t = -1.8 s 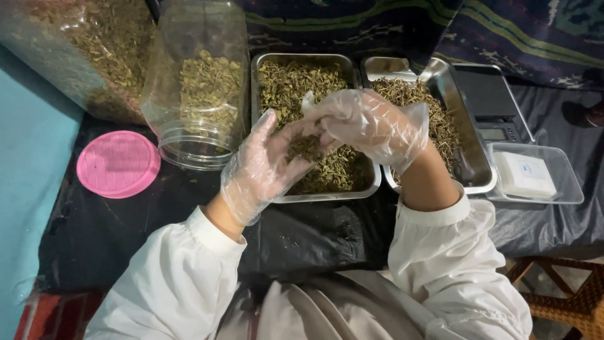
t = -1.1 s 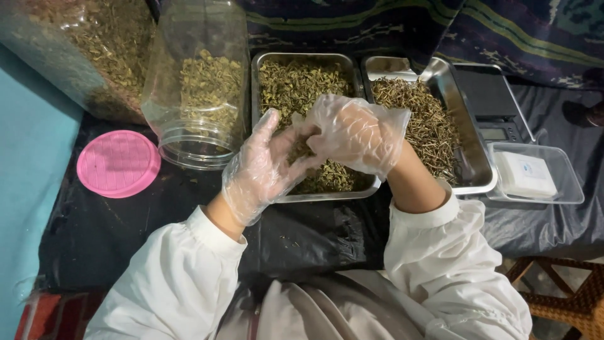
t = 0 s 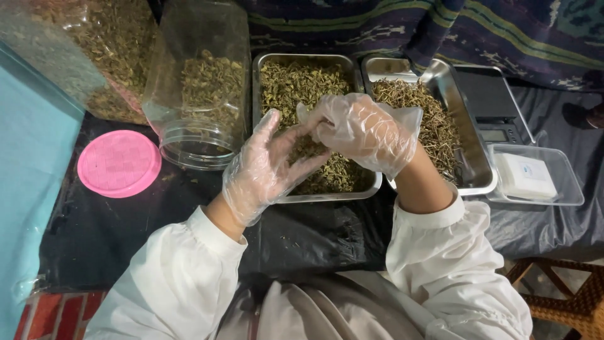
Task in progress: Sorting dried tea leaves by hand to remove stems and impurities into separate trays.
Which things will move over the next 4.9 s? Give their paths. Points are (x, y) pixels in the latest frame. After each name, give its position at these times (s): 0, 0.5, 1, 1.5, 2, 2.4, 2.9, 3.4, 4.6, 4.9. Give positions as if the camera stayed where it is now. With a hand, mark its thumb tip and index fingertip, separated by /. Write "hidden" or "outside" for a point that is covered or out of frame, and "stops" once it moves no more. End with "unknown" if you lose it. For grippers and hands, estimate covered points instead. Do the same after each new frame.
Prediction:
small handful of dried tea leaves: (304, 149) (298, 153) (305, 146) (287, 131) (286, 128) (287, 129) (291, 133) (299, 136) (283, 132) (283, 133)
left hand: (275, 104)/(321, 122) (268, 107)/(310, 129) (272, 105)/(324, 124) (256, 103)/(289, 98) (255, 103)/(287, 99) (259, 103)/(291, 98) (263, 105)/(295, 102) (270, 106)/(306, 105) (258, 108)/(288, 103) (259, 107)/(288, 103)
right hand: (322, 118)/(312, 124) (321, 131)/(313, 133) (321, 119)/(315, 126) (329, 100)/(321, 104) (336, 99)/(326, 102) (326, 104)/(316, 109) (355, 104)/(343, 108) (354, 100)/(337, 103) (339, 106)/(330, 104) (381, 110)/(370, 112)

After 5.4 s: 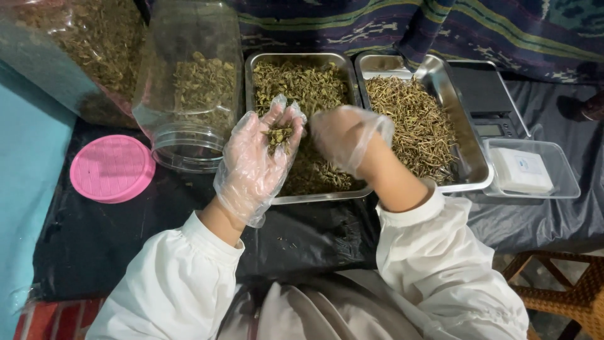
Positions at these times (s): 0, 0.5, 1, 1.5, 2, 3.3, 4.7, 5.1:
small handful of dried tea leaves: (278, 136) (279, 136) (279, 136) (286, 141) (278, 151) hidden hidden hidden
left hand: (253, 111)/(281, 106) (253, 111)/(283, 106) (252, 110)/(281, 106) (269, 126)/(288, 122) (270, 129)/(283, 124) (158, 127)/(182, 107) (181, 111)/(193, 117) (201, 158)/(195, 131)
right hand: (331, 139)/(344, 147) (341, 125)/(338, 127) (307, 148)/(293, 147) (298, 137)/(273, 130) (319, 113)/(293, 113) (345, 120)/(329, 114) (337, 146)/(322, 123) (344, 135)/(346, 135)

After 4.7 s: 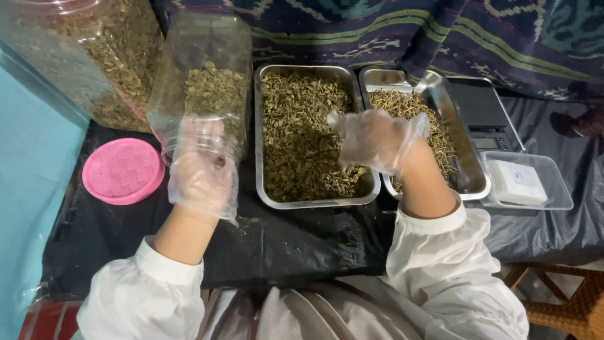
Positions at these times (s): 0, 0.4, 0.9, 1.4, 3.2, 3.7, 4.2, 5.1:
left hand: (192, 117)/(202, 123) (210, 163)/(205, 137) (170, 149)/(188, 128) (199, 154)/(213, 142) (159, 80)/(126, 87) (145, 71)/(109, 55) (278, 72)/(278, 31) (263, 53)/(270, 27)
right hand: (341, 153)/(327, 131) (347, 144)/(348, 144) (344, 124)/(322, 108) (343, 140)/(325, 119) (392, 148)/(354, 141) (362, 137)/(361, 140) (344, 98)/(345, 114) (294, 177)/(292, 117)

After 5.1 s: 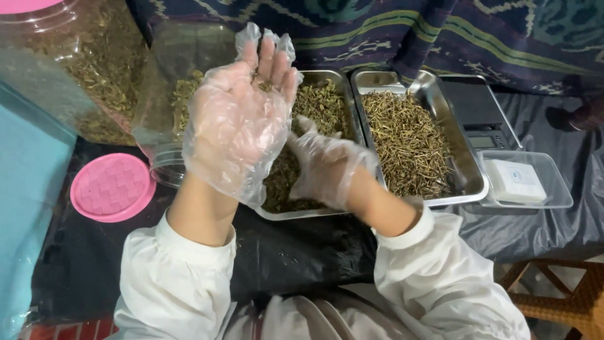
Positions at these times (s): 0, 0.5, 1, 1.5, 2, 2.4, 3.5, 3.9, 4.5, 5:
small handful of dried tea leaves: (264, 85) (260, 83) (260, 81) (260, 85) (269, 86) (282, 105) (255, 86) (262, 88) (281, 103) (260, 86)
left hand: (249, 63)/(255, 37) (241, 61)/(245, 33) (239, 60)/(243, 36) (239, 62)/(246, 33) (250, 62)/(255, 40) (277, 87)/(269, 87) (237, 67)/(244, 49) (244, 69)/(251, 53) (266, 79)/(277, 65) (247, 65)/(248, 49)
right hand: (288, 186)/(284, 124) (343, 137)/(315, 115) (405, 128)/(321, 103) (294, 142)/(303, 154) (374, 103)/(325, 107) (365, 68)/(355, 66) (314, 108)/(313, 101) (380, 105)/(325, 105) (310, 85)/(310, 102) (332, 162)/(349, 159)

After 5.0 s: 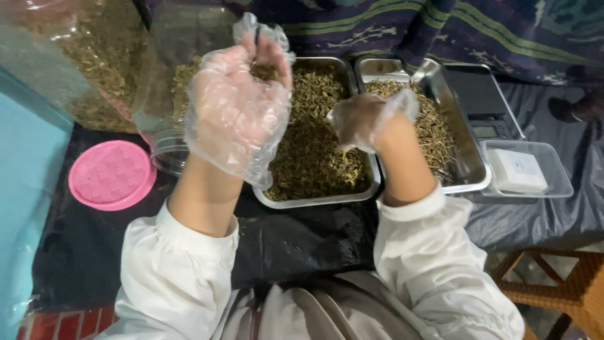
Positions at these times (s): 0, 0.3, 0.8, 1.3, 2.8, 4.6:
small handful of dried tea leaves: (264, 72) (266, 75) (298, 96) (282, 84) (283, 85) (262, 74)
left hand: (251, 49)/(252, 32) (248, 52)/(252, 37) (289, 74)/(293, 58) (265, 59)/(271, 45) (264, 61)/(272, 47) (248, 49)/(253, 35)
right hand: (337, 151)/(354, 148) (359, 119)/(350, 129) (328, 80)/(324, 75) (351, 127)/(343, 126) (352, 95)/(340, 112) (398, 128)/(344, 118)

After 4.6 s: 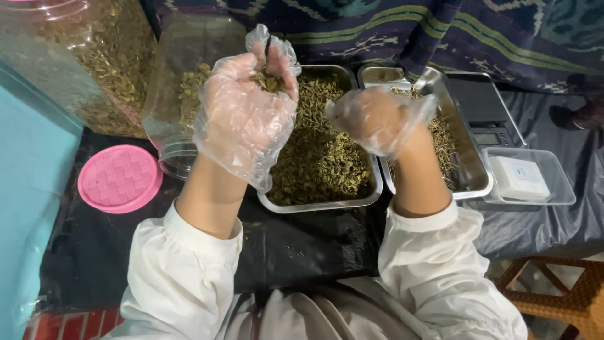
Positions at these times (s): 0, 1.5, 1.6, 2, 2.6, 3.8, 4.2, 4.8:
small handful of dried tea leaves: (268, 82) (279, 90) (279, 91) (280, 90) (293, 100) (277, 85) (268, 79) (270, 81)
left hand: (255, 58)/(260, 45) (267, 67)/(272, 54) (268, 69)/(272, 57) (268, 67)/(273, 56) (286, 78)/(292, 62) (269, 61)/(274, 50) (261, 53)/(261, 43) (264, 54)/(264, 46)
right hand: (400, 135)/(347, 125) (361, 108)/(349, 124) (331, 120)/(350, 139) (343, 143)/(352, 145) (409, 88)/(361, 91) (349, 132)/(348, 145) (285, 185)/(274, 155) (344, 137)/(337, 143)

